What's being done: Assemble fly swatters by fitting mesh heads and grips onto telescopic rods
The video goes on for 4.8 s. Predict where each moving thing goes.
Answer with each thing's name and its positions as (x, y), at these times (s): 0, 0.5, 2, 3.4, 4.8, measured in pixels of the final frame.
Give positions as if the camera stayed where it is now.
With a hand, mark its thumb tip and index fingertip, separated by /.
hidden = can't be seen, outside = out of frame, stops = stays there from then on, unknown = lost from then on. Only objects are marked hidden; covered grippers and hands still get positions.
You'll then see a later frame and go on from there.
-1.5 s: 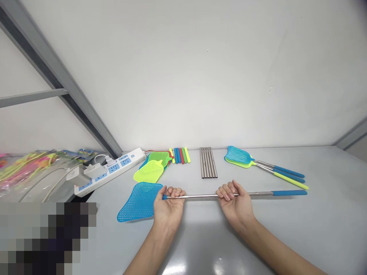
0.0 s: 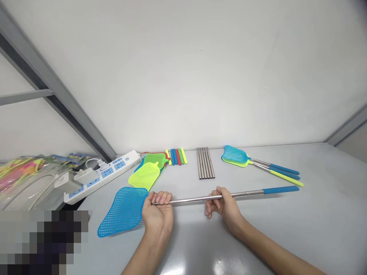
blue telescopic fly swatter: (198, 199) (198, 200) (201, 204) (203, 203) (207, 197)
left hand: (157, 193)/(153, 204) (158, 194)/(153, 206) (163, 197)/(158, 211) (171, 195)/(167, 207) (173, 190)/(174, 196)
right hand: (216, 188)/(222, 207) (214, 188)/(220, 208) (211, 193)/(218, 215) (206, 194)/(211, 216) (210, 189)/(217, 210)

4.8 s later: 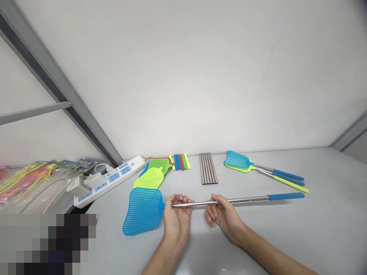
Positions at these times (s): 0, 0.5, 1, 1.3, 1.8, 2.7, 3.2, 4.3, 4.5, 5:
blue telescopic fly swatter: (210, 202) (214, 201) (206, 201) (207, 199) (207, 199) (214, 202) (213, 204) (227, 192) (222, 193) (226, 196)
left hand: (177, 194)/(179, 200) (175, 194)/(181, 200) (167, 197)/(178, 189) (165, 196)/(176, 186) (164, 196)/(175, 187) (170, 198)/(182, 200) (172, 199)/(183, 204) (213, 203)/(214, 186) (206, 206)/(210, 196) (209, 217)/(207, 226)
right hand: (214, 194)/(220, 215) (217, 191)/(222, 212) (217, 190)/(222, 211) (218, 189)/(223, 210) (218, 190)/(222, 211) (218, 195)/(227, 213) (217, 197)/(227, 217) (225, 186)/(230, 200) (226, 185)/(231, 200) (242, 169)/(245, 177)

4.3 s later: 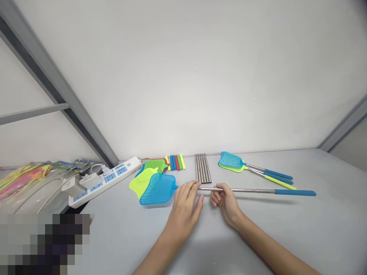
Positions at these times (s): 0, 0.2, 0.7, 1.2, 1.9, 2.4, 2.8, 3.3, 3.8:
blue telescopic fly swatter: (218, 189) (213, 191) (218, 193) (214, 195) (204, 201) (206, 201) (214, 195) (213, 199) (211, 203)
left hand: (204, 199)/(205, 183) (198, 203)/(202, 193) (201, 213)/(199, 222) (193, 217)/(195, 226) (189, 217)/(190, 228) (196, 216)/(201, 209) (195, 217)/(195, 227) (194, 218)/(192, 230) (195, 219)/(193, 234)
right hand: (217, 184)/(221, 197) (218, 184)/(222, 197) (233, 167)/(236, 175) (229, 161)/(234, 174) (218, 171)/(221, 185) (220, 172)/(223, 184) (232, 165)/(234, 172) (239, 163)/(244, 175) (237, 165)/(242, 178)

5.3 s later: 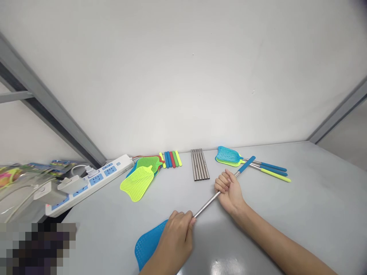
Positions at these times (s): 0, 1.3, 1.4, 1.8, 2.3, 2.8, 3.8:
blue telescopic fly swatter: (204, 208) (200, 207) (199, 206) (208, 193) (218, 183) (222, 188) (217, 192)
left hand: (194, 220)/(191, 234) (197, 211)/(197, 219) (197, 210)/(197, 217) (191, 206)/(192, 207) (172, 192)/(160, 179) (188, 203)/(189, 197) (188, 204)/(186, 198)
right hand: (226, 170)/(231, 182) (219, 175)/(220, 189) (218, 175)/(219, 189) (228, 166)/(228, 179) (244, 157)/(246, 169) (242, 160)/(249, 172) (232, 167)/(236, 180)

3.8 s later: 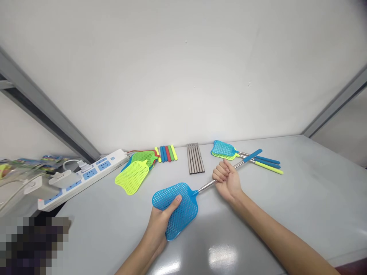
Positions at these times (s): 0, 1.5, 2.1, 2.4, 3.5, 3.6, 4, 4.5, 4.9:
blue telescopic fly swatter: (210, 184) (201, 182) (197, 181) (198, 181) (197, 181) (197, 181) (198, 178) (199, 178) (202, 177)
lime green mesh swatter head: (132, 176) (132, 176) (132, 176) (132, 176) (138, 166) stops
left hand: (181, 196)/(180, 191) (166, 184)/(167, 184) (156, 180)/(155, 179) (149, 182)/(144, 179) (145, 176)/(145, 171) (144, 175)/(144, 171) (149, 174)/(150, 169) (158, 181)/(157, 172) (159, 180)/(164, 173)
right hand: (226, 160)/(229, 172) (237, 158)/(239, 164) (233, 161)/(235, 166) (231, 162)/(234, 167) (230, 162)/(233, 166) (230, 162)/(233, 166) (231, 161)/(235, 165) (233, 155)/(237, 159) (240, 153)/(244, 161)

